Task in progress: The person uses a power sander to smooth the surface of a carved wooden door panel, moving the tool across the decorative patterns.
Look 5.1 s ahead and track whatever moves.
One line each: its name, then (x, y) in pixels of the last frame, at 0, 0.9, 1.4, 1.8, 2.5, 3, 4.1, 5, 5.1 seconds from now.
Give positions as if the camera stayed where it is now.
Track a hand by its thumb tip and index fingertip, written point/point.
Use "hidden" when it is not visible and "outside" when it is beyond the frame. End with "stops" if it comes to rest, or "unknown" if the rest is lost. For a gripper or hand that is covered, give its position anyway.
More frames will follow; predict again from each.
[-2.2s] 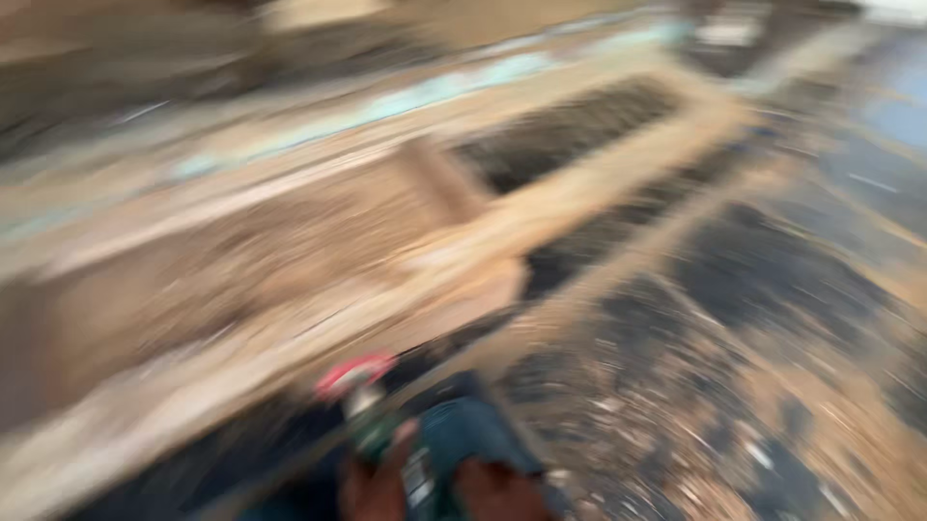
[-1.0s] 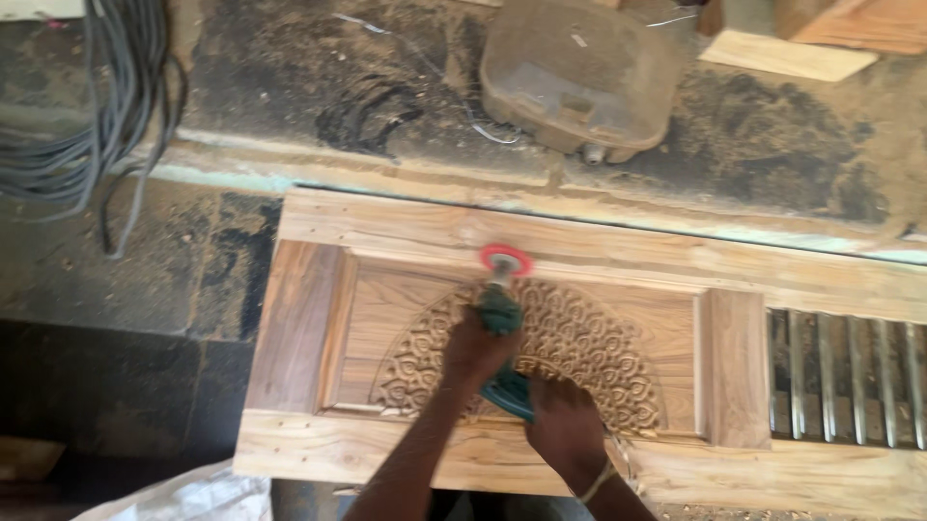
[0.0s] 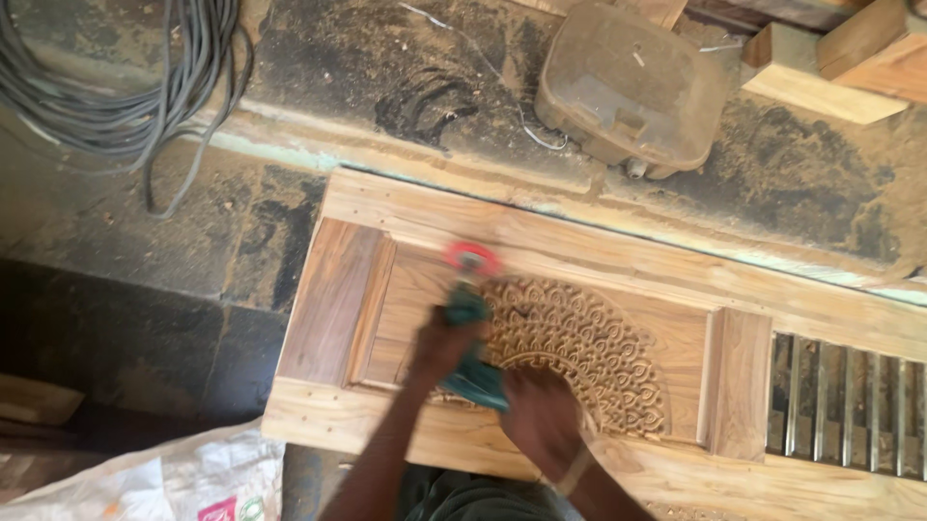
teal power drill with red sanding wheel: (466, 324) (391, 354) (381, 440) (396, 407) (470, 284) (446, 343) (463, 404) (444, 459) (431, 465)
left hand: (483, 324)/(454, 316) (404, 346)/(384, 352) (398, 433)/(374, 434) (415, 397)/(388, 401) (485, 260)/(473, 252) (465, 318)/(452, 328) (469, 382)/(463, 383) (462, 454)/(423, 449) (454, 448)/(420, 446)
right hand: (510, 405)/(509, 381) (449, 403)/(449, 397) (458, 489)/(460, 477) (477, 442)/(470, 429) (498, 308)/(473, 332) (475, 370)/(465, 396) (496, 438)/(501, 454) outside/(478, 500) outside/(462, 497)

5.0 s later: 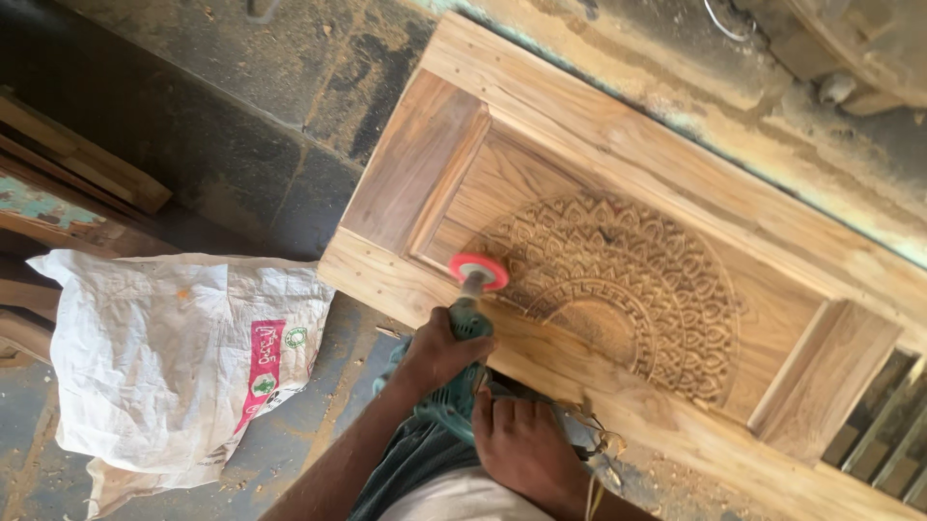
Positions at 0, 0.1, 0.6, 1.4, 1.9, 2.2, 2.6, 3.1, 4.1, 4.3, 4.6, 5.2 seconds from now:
teal power drill with red sanding wheel: (466, 344) (452, 346) (396, 326) (466, 353) (494, 382) (421, 335) (469, 343) (470, 338) (452, 319) (446, 304) (462, 305) (504, 317)
left hand: (485, 347)/(447, 327) (478, 338)/(445, 324) (424, 312)/(396, 310) (487, 351)/(463, 350) (516, 385)/(487, 368) (447, 339)/(426, 318) (490, 344)/(474, 314) (492, 339)/(471, 294) (474, 316)/(457, 264) (474, 299)/(456, 254) (488, 299)/(483, 268) (518, 294)/(497, 274)
right hand: (488, 429)/(489, 393) (472, 423)/(474, 385) (413, 408)/(415, 365) (478, 456)/(483, 409) (514, 451)/(512, 429) (448, 419)/(446, 391) (465, 413)/(468, 389) (477, 410)/(476, 388) (460, 387)/(457, 370) (442, 370)/(445, 353) (465, 364)/(463, 352) (560, 373)/(529, 346)

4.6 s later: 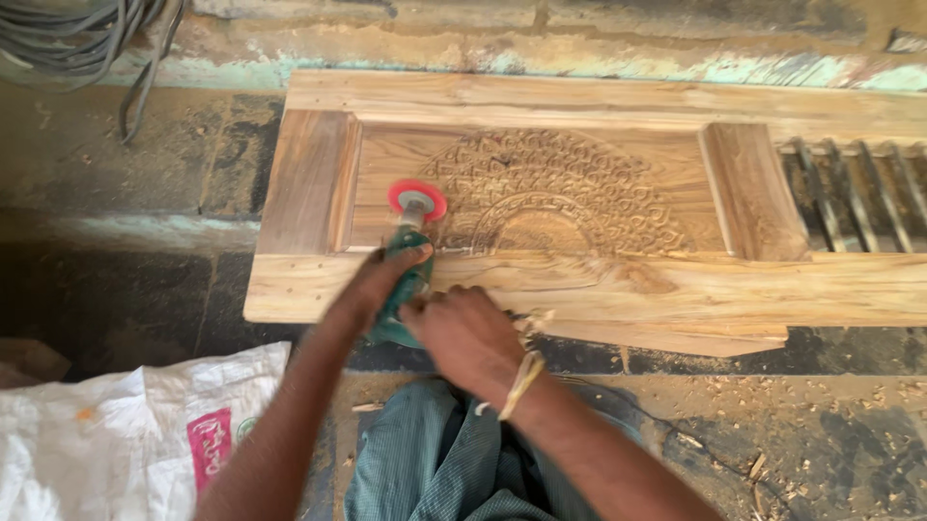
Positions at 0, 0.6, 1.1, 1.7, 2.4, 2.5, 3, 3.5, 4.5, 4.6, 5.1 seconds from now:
teal power drill with red sanding wheel: (404, 272) (452, 272) (445, 269) (448, 269) (411, 297) (402, 302) (382, 264) (407, 259) (417, 251) (413, 253) (443, 254)
left hand: (425, 248)/(415, 260) (452, 240)/(433, 267) (435, 234)/(429, 269) (444, 240)/(431, 272) (429, 277)/(409, 285) (429, 287)/(410, 288) (404, 255)/(378, 264) (428, 246)/(405, 258) (432, 230)/(413, 247) (428, 232)/(409, 247) (450, 227)/(430, 256)
right hand: (434, 321)/(426, 314) (529, 266)/(486, 267) (512, 248)/(487, 252) (514, 263)/(489, 261) (461, 357)/(444, 323) (437, 371)/(430, 332) (397, 337)/(395, 295) (435, 328)/(427, 290) (461, 298)/(446, 277) (465, 296)/(445, 280) (517, 251)/(479, 253)

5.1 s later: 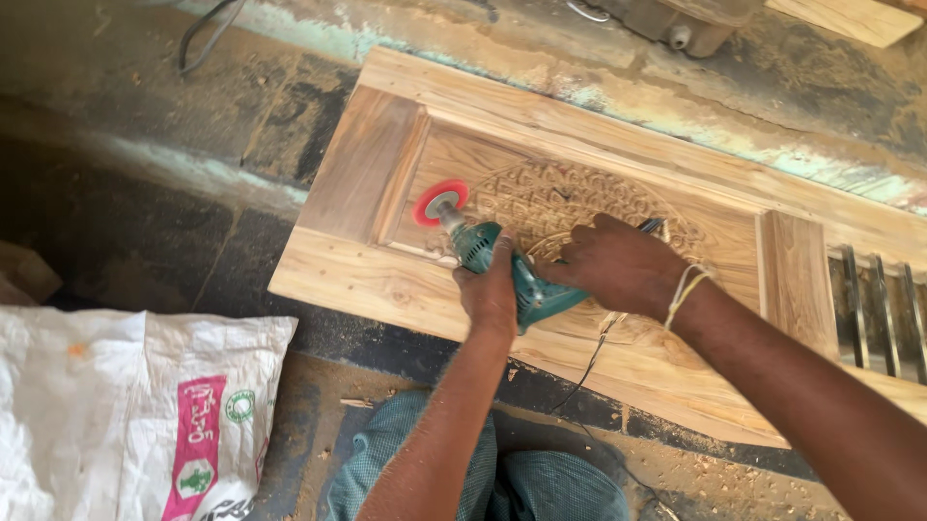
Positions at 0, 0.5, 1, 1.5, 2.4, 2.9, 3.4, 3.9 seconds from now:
teal power drill with red sanding wheel: (495, 262) (486, 268) (482, 267) (474, 288) (441, 312) (467, 310) (506, 298) (504, 293)
left hand: (508, 235)/(473, 259) (492, 234)/(468, 264) (500, 237)/(467, 264) (487, 265)/(465, 285) (462, 308)/(438, 303) (492, 300)/(462, 305) (527, 281)/(499, 297) (519, 270)/(498, 286)
right hand: (583, 276)/(540, 270) (568, 265)/(538, 265) (573, 277)/(530, 272) (563, 301)/(523, 294) (490, 396)/(475, 355) (500, 392)/(489, 348) (575, 358)/(544, 326) (589, 329)/(549, 309)

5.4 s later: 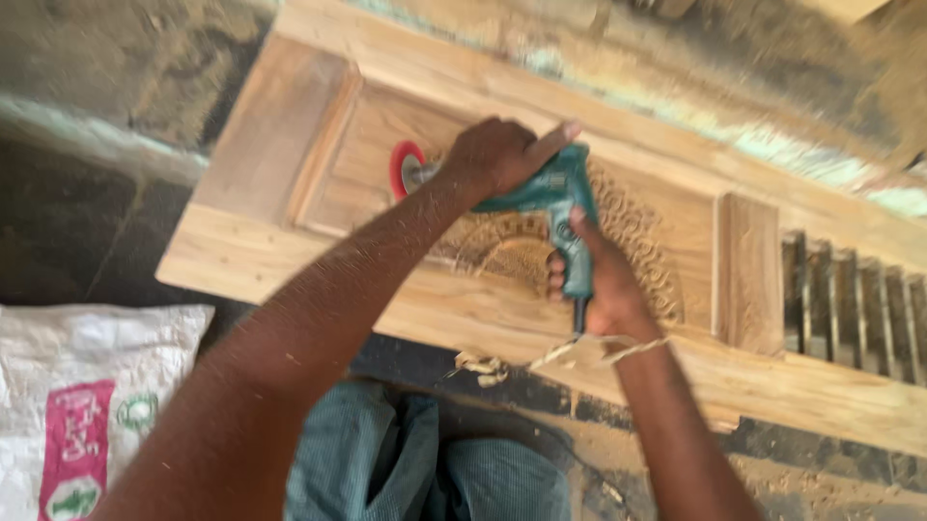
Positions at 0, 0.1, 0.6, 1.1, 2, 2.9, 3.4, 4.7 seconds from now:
teal power drill with red sanding wheel: (521, 184) (520, 187) (513, 189) (512, 194) (442, 266) (453, 252) (460, 249) (369, 215)
left hand: (568, 135)/(525, 187) (567, 133)/(521, 188) (551, 130)/(502, 191) (534, 128)/(505, 190) (470, 264)/(420, 250) (481, 247)/(441, 245) (487, 246)/(444, 245) (398, 223)/(359, 199)
right hand: (575, 218)/(552, 239) (575, 215)/(554, 238) (568, 209)/(559, 234) (569, 216)/(567, 239) (466, 358)/(465, 316) (469, 336)/(475, 335) (512, 335)/(516, 326) (356, 314)/(374, 313)

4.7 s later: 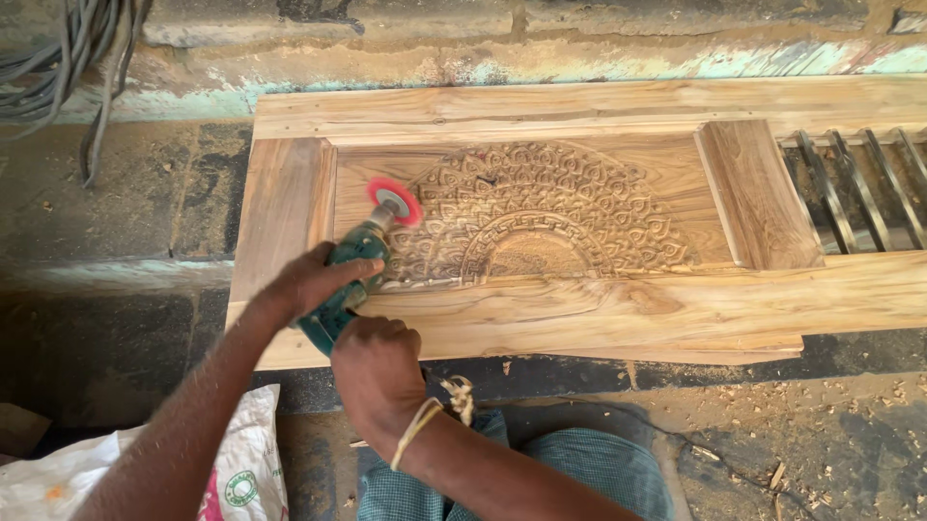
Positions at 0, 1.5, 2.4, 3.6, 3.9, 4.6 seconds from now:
teal power drill with red sanding wheel: (349, 271) (405, 251) (416, 248) (402, 232) (395, 240) (415, 227)
left hand: (375, 269)/(344, 262) (427, 241)/(399, 257) (442, 239)/(402, 244) (426, 222)/(390, 230) (425, 234)/(386, 231) (436, 217)/(402, 232)
right hand: (365, 357)/(378, 350) (483, 318)/(468, 288) (484, 309)/(475, 298) (440, 296)/(437, 286) (430, 313)/(431, 303) (456, 286)/(456, 278)

